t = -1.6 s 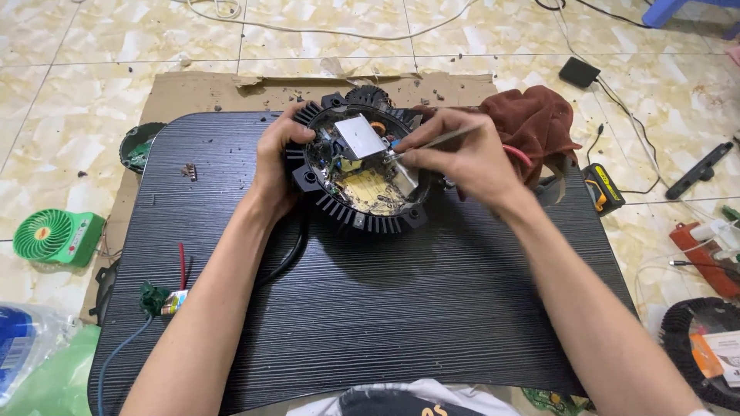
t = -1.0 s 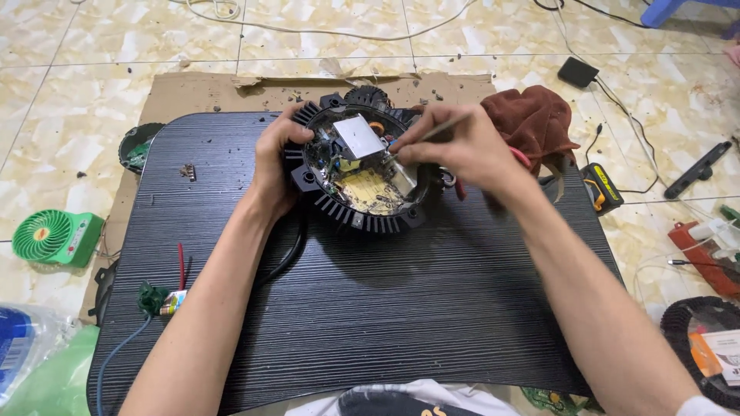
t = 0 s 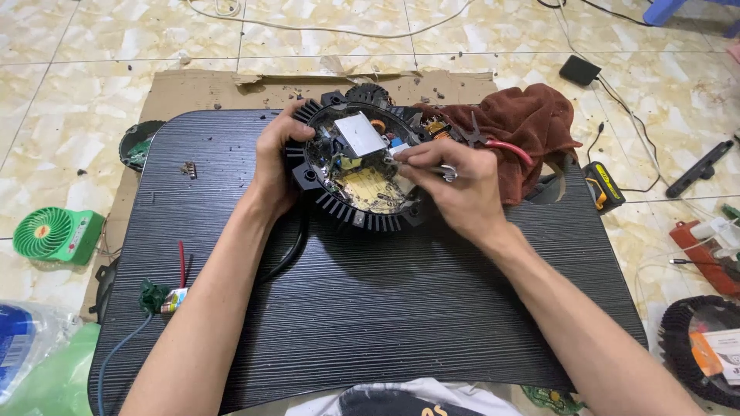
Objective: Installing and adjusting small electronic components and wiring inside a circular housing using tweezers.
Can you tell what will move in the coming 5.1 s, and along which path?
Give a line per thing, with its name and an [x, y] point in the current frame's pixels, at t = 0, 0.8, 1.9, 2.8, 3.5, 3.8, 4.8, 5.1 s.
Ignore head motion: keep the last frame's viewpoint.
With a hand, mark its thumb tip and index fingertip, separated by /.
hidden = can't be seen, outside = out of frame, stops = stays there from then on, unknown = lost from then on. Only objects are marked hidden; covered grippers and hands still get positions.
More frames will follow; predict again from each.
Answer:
metal tweezers: [425, 168] [432, 172] [433, 166] [430, 167] [432, 146] [429, 167] [429, 170] [428, 122]
right hand: [394, 168]/[404, 163] [392, 173]/[402, 167] [393, 170]/[404, 163] [391, 172]/[401, 163] [396, 168]/[399, 153] [392, 172]/[403, 165] [391, 170]/[401, 165] [390, 155]/[397, 143]

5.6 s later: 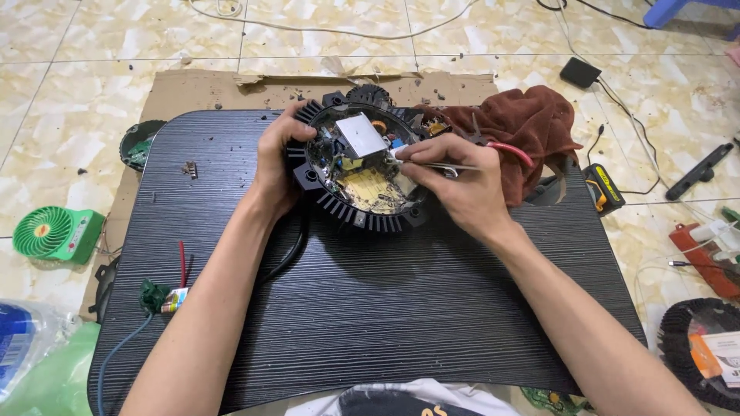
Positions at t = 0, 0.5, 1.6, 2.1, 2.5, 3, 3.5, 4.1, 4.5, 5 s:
metal tweezers: [435, 164] [434, 151] [432, 156] [438, 147] [438, 170] [437, 177] [437, 152] [438, 161] [434, 134] [438, 151]

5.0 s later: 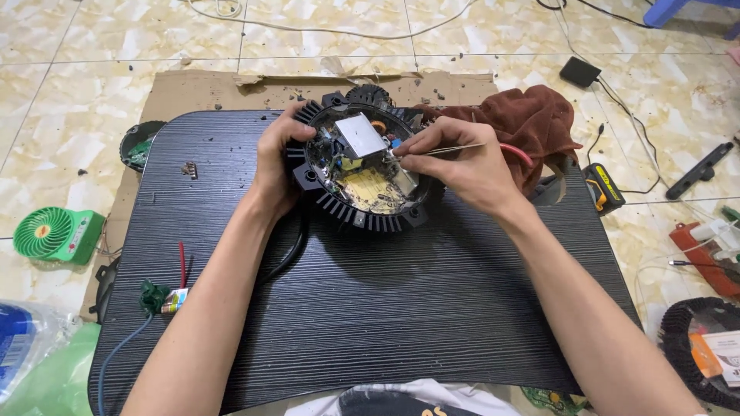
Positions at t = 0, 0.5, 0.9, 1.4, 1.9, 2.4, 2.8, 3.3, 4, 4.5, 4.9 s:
metal tweezers: [437, 150] [458, 152] [492, 141] [449, 111] [470, 125] [440, 173] [426, 177] [421, 164] [412, 182] [417, 185] [422, 185]
right hand: [399, 167]/[407, 154] [416, 156]/[434, 149] [460, 131]/[471, 132] [418, 111]/[428, 108] [424, 118]/[437, 111] [395, 172]/[410, 166] [392, 179]/[401, 168] [397, 177]/[397, 162] [394, 181]/[394, 176] [392, 183]/[400, 195] [391, 183]/[399, 191]

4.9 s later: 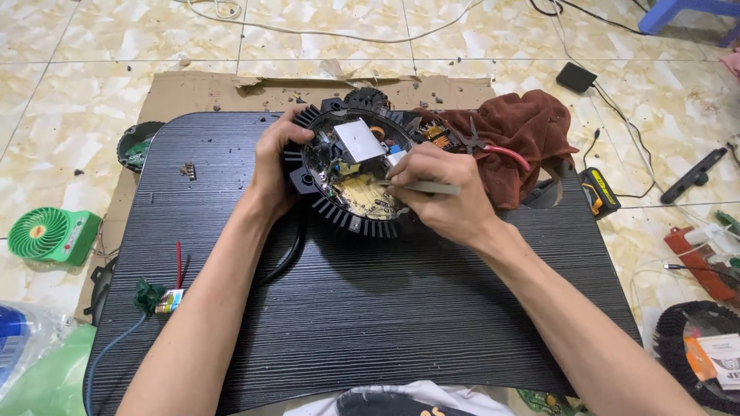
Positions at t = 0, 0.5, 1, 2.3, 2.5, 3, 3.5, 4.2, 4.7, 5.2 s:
metal tweezers: [421, 186] [426, 172] [428, 182] [416, 194] [416, 181] [432, 162] [429, 133] [394, 136] [413, 145] [423, 150]
left hand: [307, 135]/[320, 115] [305, 132]/[321, 113] [306, 133]/[318, 119] [308, 133]/[318, 122] [307, 132]/[316, 121] [305, 134]/[314, 124] [311, 131]/[302, 106] [308, 135]/[320, 125] stops
right hand: [390, 184]/[398, 192] [384, 180]/[394, 175] [388, 175]/[410, 176] [389, 178]/[400, 188] [388, 172]/[400, 187] [401, 176]/[402, 161] [410, 142]/[406, 138] [388, 143]/[386, 142] [393, 151]/[395, 153] [398, 156]/[398, 152]

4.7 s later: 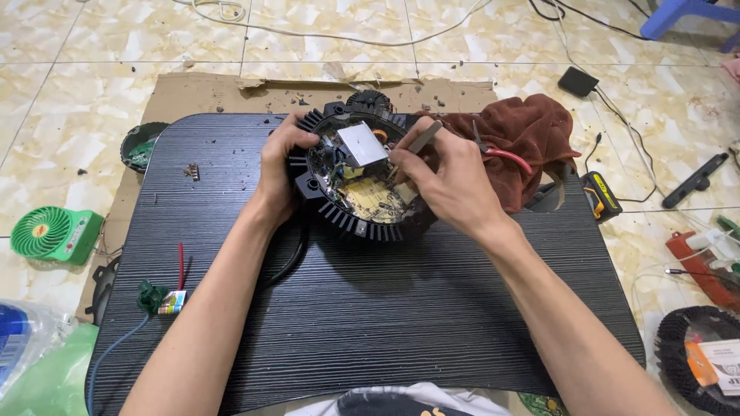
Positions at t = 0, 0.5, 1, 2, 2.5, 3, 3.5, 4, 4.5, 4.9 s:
metal tweezers: [415, 147] [424, 151] [432, 148] [454, 129] [421, 169] [414, 188] [421, 183] [426, 184] [419, 181] [413, 192]
left hand: [312, 139]/[323, 129] [314, 140]/[324, 126] [312, 133]/[322, 121] [313, 133]/[323, 120] [314, 134]/[322, 123] [312, 134]/[322, 124] [314, 132]/[308, 109] [315, 131]/[325, 123] [316, 129]/[302, 106] [313, 131]/[321, 123]
right hand: [395, 153]/[397, 154] [400, 157]/[400, 154] [409, 149]/[407, 146] [442, 118]/[453, 113] [392, 170]/[400, 165] [385, 185]/[405, 192] [392, 181]/[405, 181] [409, 181]/[403, 187] [405, 176]/[396, 180] [396, 183]/[390, 192]

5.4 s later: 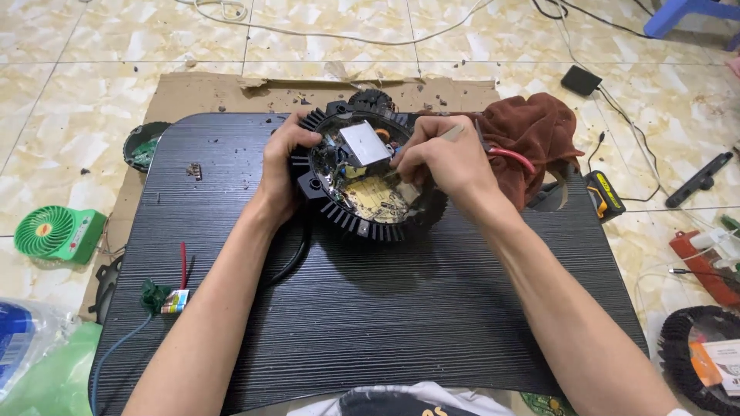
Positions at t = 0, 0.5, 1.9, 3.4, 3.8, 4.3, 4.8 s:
metal tweezers: [437, 143] [412, 190] [418, 148] [422, 139] [419, 159] [415, 158] [462, 139]
right hand: [403, 170]/[405, 169] [395, 179]/[393, 191] [395, 170]/[394, 172] [393, 163]/[392, 154] [393, 171]/[390, 167] [390, 175]/[386, 174] [413, 138]/[429, 134]

